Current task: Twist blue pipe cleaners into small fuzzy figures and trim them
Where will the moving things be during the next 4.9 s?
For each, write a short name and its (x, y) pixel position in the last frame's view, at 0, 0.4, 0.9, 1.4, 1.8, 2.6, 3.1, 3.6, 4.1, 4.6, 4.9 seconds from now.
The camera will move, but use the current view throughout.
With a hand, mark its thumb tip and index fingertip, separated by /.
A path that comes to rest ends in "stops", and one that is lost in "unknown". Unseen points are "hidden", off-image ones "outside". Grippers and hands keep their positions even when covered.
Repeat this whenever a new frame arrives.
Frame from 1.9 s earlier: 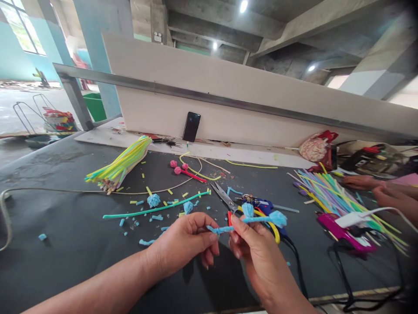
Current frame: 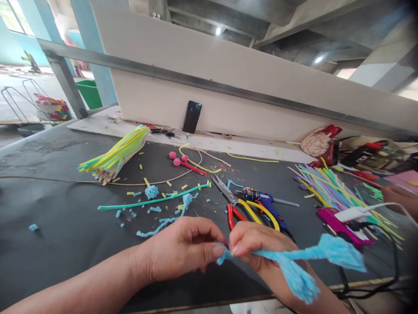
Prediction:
blue two-bud pipe cleaner figure: (282, 256) (272, 249) (292, 286) (282, 264) (252, 252) (264, 263) (244, 230) (232, 226) (222, 231) (236, 230) (235, 228)
left hand: (225, 252)/(224, 252) (221, 255)/(222, 263) (225, 264)/(224, 286) (228, 255)/(228, 283) (215, 246)/(213, 265) (219, 233)/(213, 247) (207, 245)/(213, 258) (214, 253)/(212, 251) (207, 250)/(209, 253) (209, 257)/(208, 255) (205, 245)/(211, 252)
right hand: (239, 256)/(238, 261) (236, 254)/(239, 256) (240, 288)/(236, 293) (235, 243)/(237, 246) (228, 235)/(225, 237) (232, 240)/(231, 245) (224, 235)/(227, 247) (221, 230)/(224, 243) (215, 233)/(220, 247) (227, 237)/(223, 243) (218, 236)/(225, 245)

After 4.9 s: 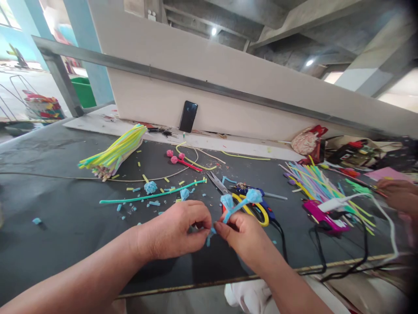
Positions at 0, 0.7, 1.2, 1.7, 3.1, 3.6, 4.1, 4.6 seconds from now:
blue two-bud pipe cleaner figure: (229, 215) (232, 207) (228, 212) (228, 217) (233, 215) (244, 212) (243, 211) (244, 205)
left hand: (202, 230)/(207, 236) (214, 225)/(210, 232) (215, 231)/(208, 238) (213, 221)/(220, 208) (217, 222)/(219, 223) (209, 218)/(218, 221) (205, 209)/(208, 216) (218, 221)/(215, 226)
right hand: (213, 224)/(220, 232) (214, 216)/(216, 221) (217, 222)/(215, 230) (224, 214)/(223, 220) (218, 211)/(223, 218) (228, 212)/(233, 218) (239, 206)/(240, 219) (229, 203)/(233, 212)

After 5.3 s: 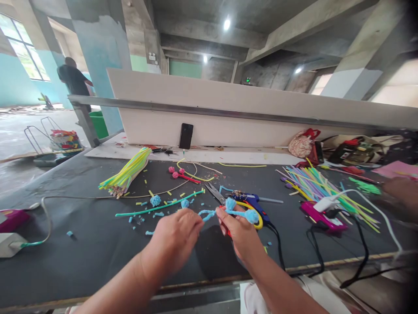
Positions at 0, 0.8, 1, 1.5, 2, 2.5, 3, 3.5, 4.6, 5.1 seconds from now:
blue two-bud pipe cleaner figure: (227, 212) (224, 213) (224, 213) (218, 217) (210, 216) (206, 214) (204, 220) (206, 226) (193, 226) (182, 262)
left hand: (201, 223)/(203, 229) (202, 242)/(204, 249) (198, 241)/(198, 249) (207, 230)/(205, 235) (208, 239)/(202, 242) (202, 224)/(197, 235) (205, 237)/(204, 247) (205, 244)/(208, 231) (190, 244)/(194, 252) (182, 243)/(182, 247)
right hand: (217, 210)/(221, 216) (218, 209)/(222, 214) (220, 209)/(221, 214) (208, 216)/(213, 226) (205, 220)/(214, 228) (196, 235)/(205, 234) (202, 231)/(201, 231) (206, 232)/(206, 236) (209, 233)/(202, 237) (203, 257)/(197, 270)

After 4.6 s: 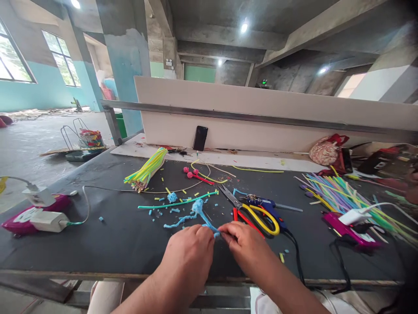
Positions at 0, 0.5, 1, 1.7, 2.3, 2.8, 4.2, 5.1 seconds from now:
blue two-bud pipe cleaner figure: (209, 224) (201, 256) (202, 236) (210, 235) (229, 205) (235, 203) (239, 204) (230, 204)
left hand: (207, 240)/(211, 249) (200, 238)/(200, 242) (211, 272)/(205, 273) (211, 240)/(210, 209) (226, 217)/(225, 217) (221, 216)/(225, 221) (231, 216)/(229, 220) (231, 210)/(228, 216)
right hand: (224, 233)/(217, 236) (220, 253)/(215, 265) (218, 238)/(214, 246) (212, 237)/(207, 227) (229, 204)/(227, 202) (228, 207)/(233, 216) (230, 203)/(233, 207) (237, 208)/(231, 204)

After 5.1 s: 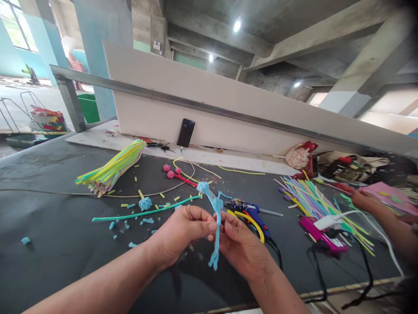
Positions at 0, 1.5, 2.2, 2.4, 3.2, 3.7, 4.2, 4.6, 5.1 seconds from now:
blue two-bud pipe cleaner figure: (217, 218) (224, 230) (220, 228) (222, 226) (221, 232) (218, 213) (220, 220) (217, 225) (221, 221)
left hand: (219, 227)/(214, 234) (224, 235)/(215, 243) (220, 232)/(212, 239) (222, 233)/(214, 239) (222, 234)/(216, 244) (213, 222)/(211, 232) (217, 233)/(213, 239) (220, 232)/(216, 241) (219, 230)/(211, 238)
right hand: (226, 225)/(218, 218) (226, 228)/(222, 223) (224, 227)/(219, 221) (220, 227)/(220, 226) (221, 230)/(219, 229) (217, 220)/(215, 221) (215, 225)/(225, 232) (226, 237)/(220, 225) (214, 226)/(218, 229)

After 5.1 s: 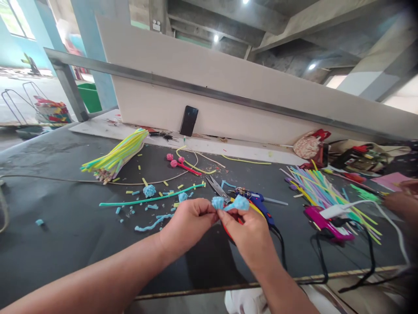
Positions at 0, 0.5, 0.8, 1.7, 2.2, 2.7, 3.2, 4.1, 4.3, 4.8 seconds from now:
blue two-bud pipe cleaner figure: (225, 208) (225, 224) (227, 226) (225, 219) (227, 223) (226, 211) (231, 212) (226, 217) (223, 211) (225, 220)
left hand: (223, 216)/(215, 224) (230, 225)/(222, 239) (230, 226)/(223, 238) (217, 227)/(221, 235) (223, 228)/(223, 233) (217, 223)/(214, 232) (226, 227)/(221, 234) (228, 223)/(223, 233) (222, 218)/(217, 227) (226, 225)/(220, 232)
right hand: (218, 213)/(222, 215) (228, 227)/(226, 214) (228, 227)/(230, 220) (223, 215)/(228, 221) (233, 223)/(228, 214) (218, 216)/(223, 223) (223, 219)/(231, 223) (224, 213)/(225, 213) (223, 214)/(228, 218) (225, 223)/(226, 214)

